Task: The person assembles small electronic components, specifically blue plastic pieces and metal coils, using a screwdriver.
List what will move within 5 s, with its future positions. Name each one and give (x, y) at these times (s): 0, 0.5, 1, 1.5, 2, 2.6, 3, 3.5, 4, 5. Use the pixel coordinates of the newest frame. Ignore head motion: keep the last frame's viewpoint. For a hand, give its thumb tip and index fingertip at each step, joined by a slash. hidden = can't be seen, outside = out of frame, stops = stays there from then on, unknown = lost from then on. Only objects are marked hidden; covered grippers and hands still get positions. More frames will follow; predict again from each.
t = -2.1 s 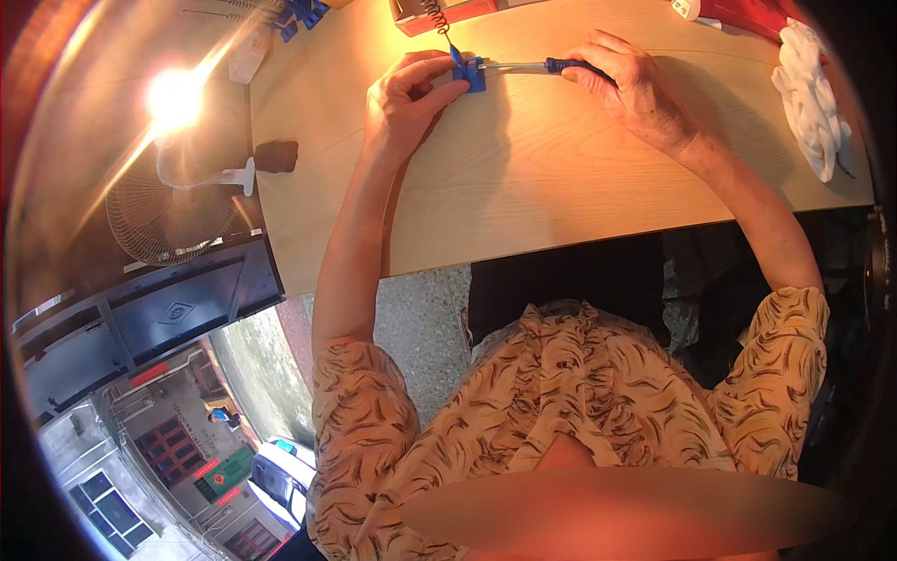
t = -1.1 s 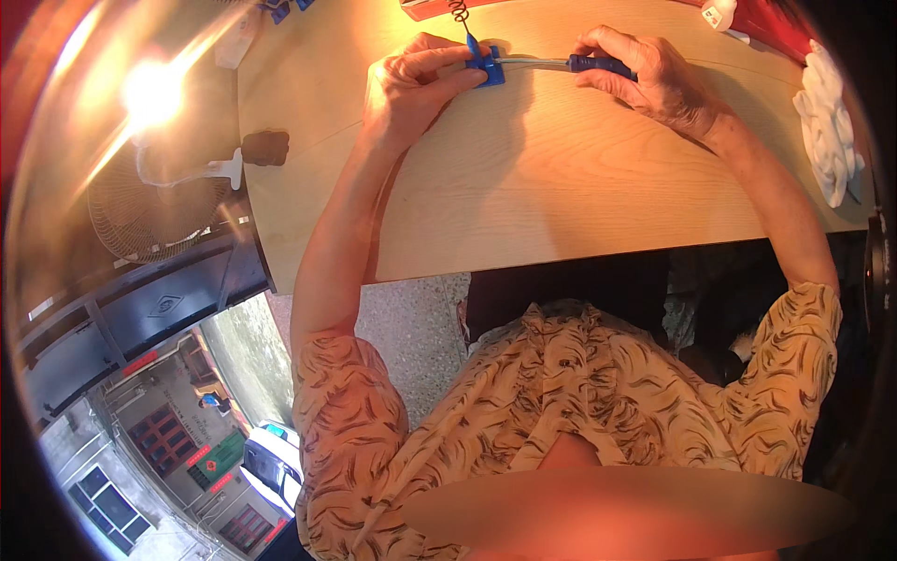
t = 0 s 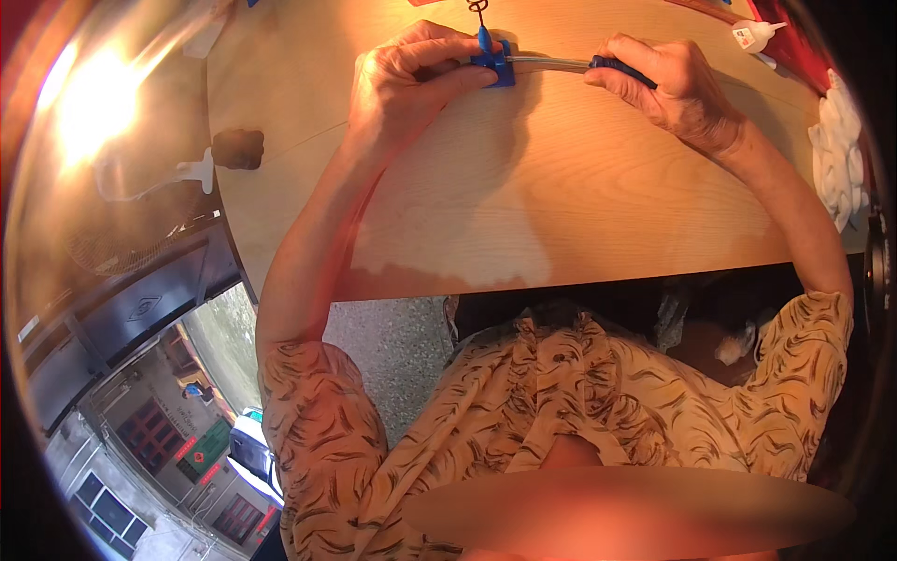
blue-handled screwdriver: (594, 65) (586, 64) (590, 60) (645, 41) (678, 53) stops
left hand: (487, 76)/(487, 51) (488, 82)/(489, 54) (477, 78)/(486, 55) (501, 72)/(494, 45) (515, 73)/(506, 33) (519, 71)/(528, 56) (521, 74)/(521, 44) (512, 72)/(509, 29) (444, 37)/(445, 13) (395, 13)/(404, 3)
right hand: (597, 80)/(610, 62) (596, 72)/(609, 70) (599, 64)/(618, 72) (643, 46)/(652, 16) (504, 27)/(504, 8) (527, 33)/(517, 14) (511, 37)/(511, 23) (504, 34)/(503, 16) (537, 15)/outside (529, 48)/outside

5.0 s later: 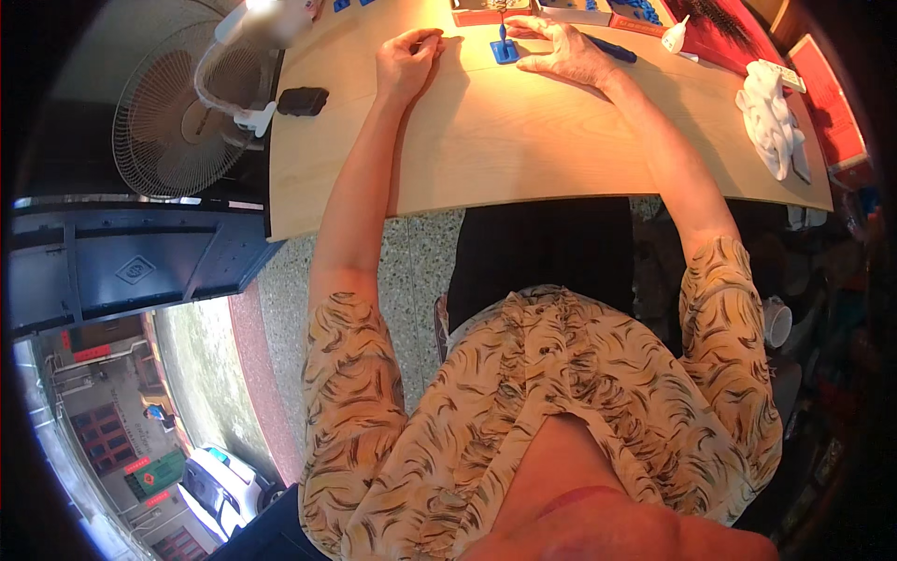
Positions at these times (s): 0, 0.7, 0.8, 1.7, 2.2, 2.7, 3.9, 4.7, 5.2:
blue plastic base with coil antenna: (505, 48) (502, 49) (499, 49) (426, 1) outside (412, 7) outside outside outside
left hand: (435, 36)/(441, 32) (507, 44)/(503, 33) (506, 46)/(500, 37) (419, 2)/outside (384, 1)/outside (396, 7)/(427, 2) outside outside outside
right hand: (520, 65)/(507, 21) (529, 55)/(508, 20) (530, 53)/(508, 20) (536, 48)/(520, 35) (537, 51)/(522, 38) (535, 52)/(520, 38) (537, 54)/(522, 42) (535, 53)/(520, 40) (533, 52)/(516, 37)

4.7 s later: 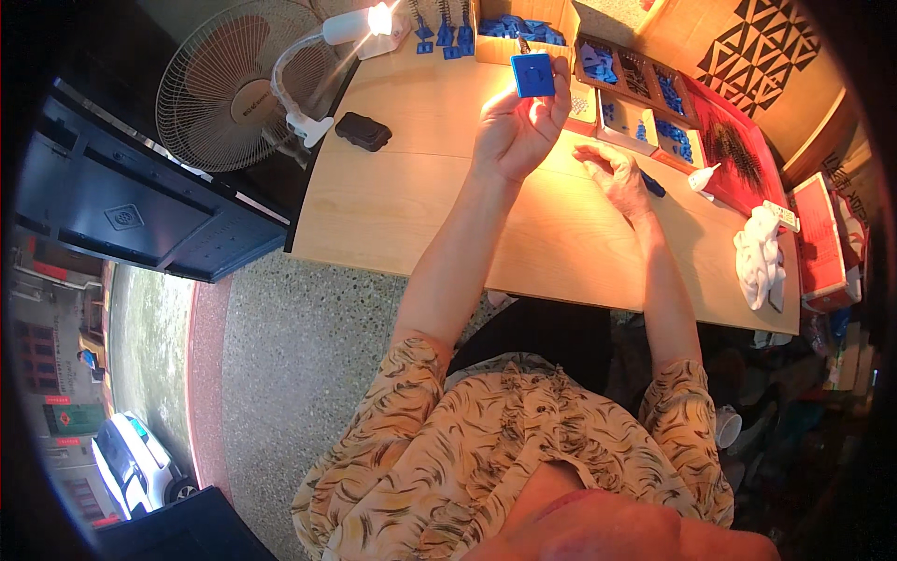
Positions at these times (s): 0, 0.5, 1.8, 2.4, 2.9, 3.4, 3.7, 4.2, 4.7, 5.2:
blue plastic base with coil antenna: (533, 74) (556, 94) (563, 157) (567, 160) (569, 154) (578, 160) (554, 155) (578, 157) stops
left hand: (518, 74)/(536, 53) (531, 84)/(557, 69) (512, 124)/(517, 120) (537, 152)/(535, 144) (567, 164)/(561, 138) (571, 175)/(562, 146) (552, 163)/(548, 147) (568, 174)/(563, 148) (565, 173)/(561, 140) (539, 145)/(544, 136)
right hand: (588, 165)/(579, 148) (586, 162)/(577, 144) (589, 151)/(583, 134) (572, 153)/(573, 142) (574, 148)/(577, 132) (577, 145)/(575, 140) (571, 143)/(572, 142) (583, 147)/(580, 143) (591, 142)/(582, 137) (592, 140)/(583, 137)

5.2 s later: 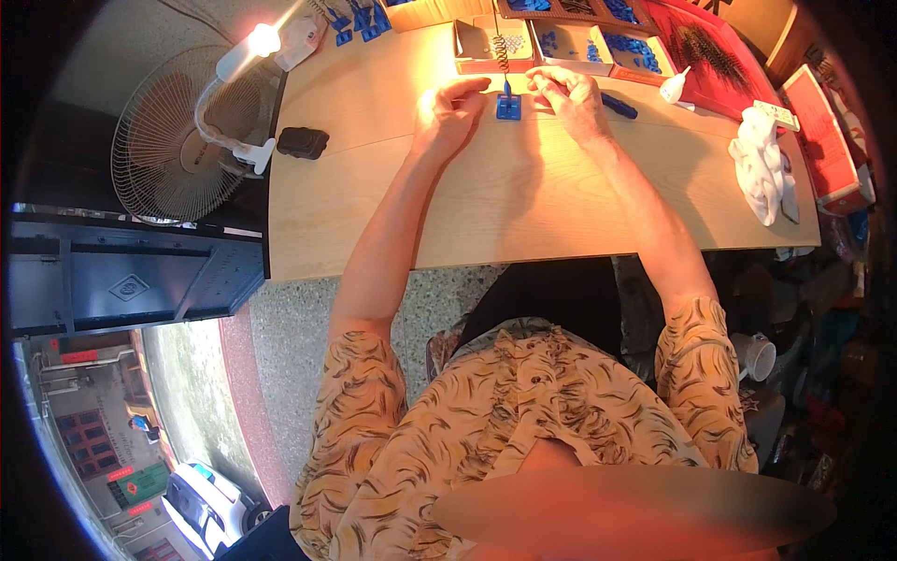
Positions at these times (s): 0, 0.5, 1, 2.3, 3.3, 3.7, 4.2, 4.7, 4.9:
blue plastic base with coil antenna: (507, 102) (507, 102) (507, 102) (434, 85) (440, 78) (441, 84) (441, 97) stops
left hand: (483, 98)/(488, 87) (462, 88)/(474, 84) (490, 80)/(491, 73) (439, 67)/(423, 72) (457, 73)/(433, 64) (450, 100)/(433, 78) (450, 111)/(438, 89) (444, 102)/(437, 85) (448, 110)/(437, 88)
right hand: (538, 76)/(528, 76) (537, 77)/(526, 75) (547, 75)/(535, 72) (544, 80)/(536, 78) (537, 82)/(528, 80) (536, 83)/(528, 79) (444, 78)/(441, 77) (436, 72)/(442, 75) (437, 71)/(445, 76)

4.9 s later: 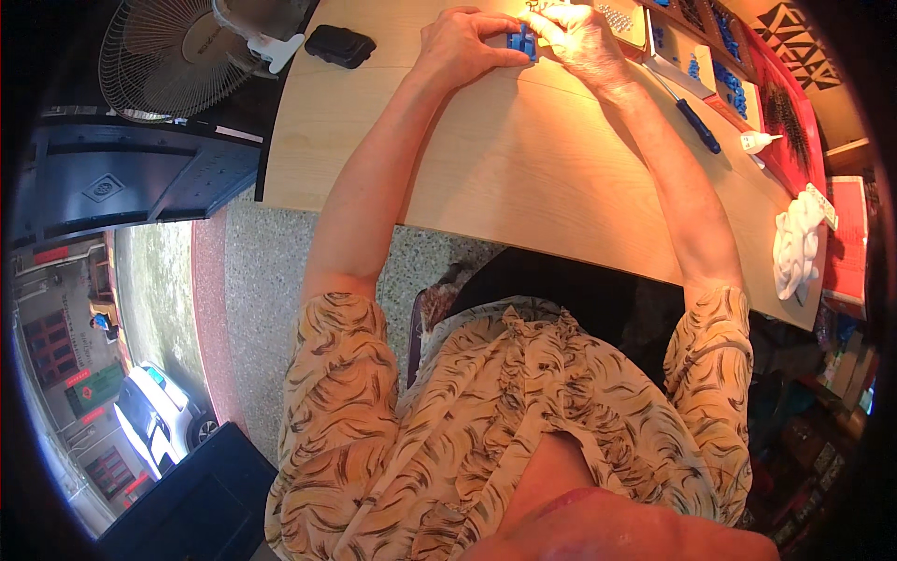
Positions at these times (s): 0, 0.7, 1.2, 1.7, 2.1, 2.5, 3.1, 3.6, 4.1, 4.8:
blue plastic base with coil antenna: hidden hidden outside outside outside (521, 4) stops
left hand: (528, 59)/(520, 30) (522, 58)/(514, 30) (500, 20)/outside outside outside outside outside outside (522, 5)/outside (531, 17)/outside
right hand: (530, 14)/(535, 22) (598, 61)/(595, 50) (639, 91)/(636, 83) (640, 100)/(636, 94) stops

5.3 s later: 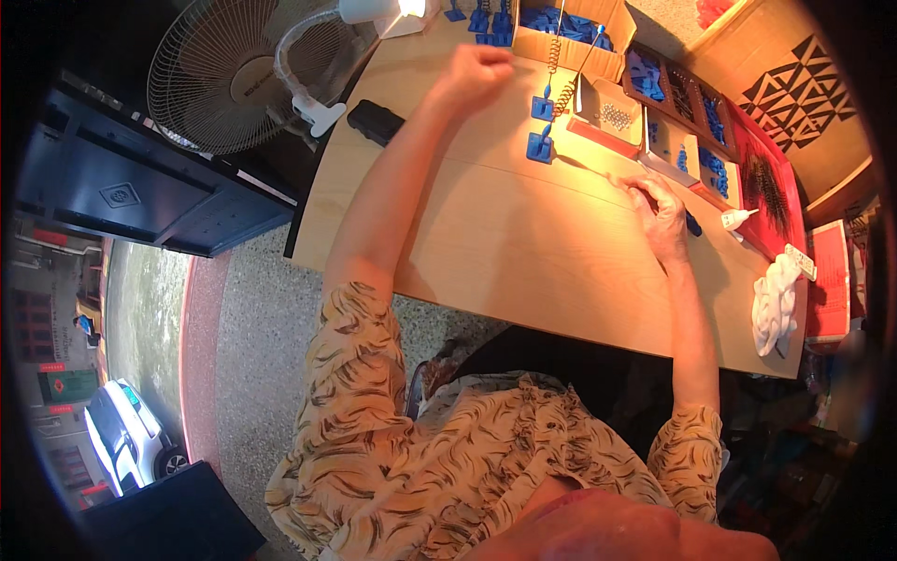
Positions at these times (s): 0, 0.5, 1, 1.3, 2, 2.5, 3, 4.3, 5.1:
blue plastic base with coil antenna: (484, 35) (468, 40) (536, 81) stops
blue plastic base with coil antenna: (502, 36) (502, 36) (502, 36) (502, 36) (483, 53) (520, 84) stops
blue plastic base with coil antenna: hidden hidden hidden hidden hidden hidden (474, 15) (510, 65) (489, 42)
small black case: (374, 122) (374, 122) (374, 122) (374, 122) (372, 130) (370, 134) (358, 126) (368, 140) (368, 140)
left hand: (512, 68)/(509, 55) (485, 29)/(478, 22) (546, 67)/(546, 58) (541, 76)/(539, 60) (484, 37)/(488, 38) (524, 71)/(528, 58) (479, 24)/(476, 15) (515, 53)/(514, 44) (494, 39)/(483, 32)

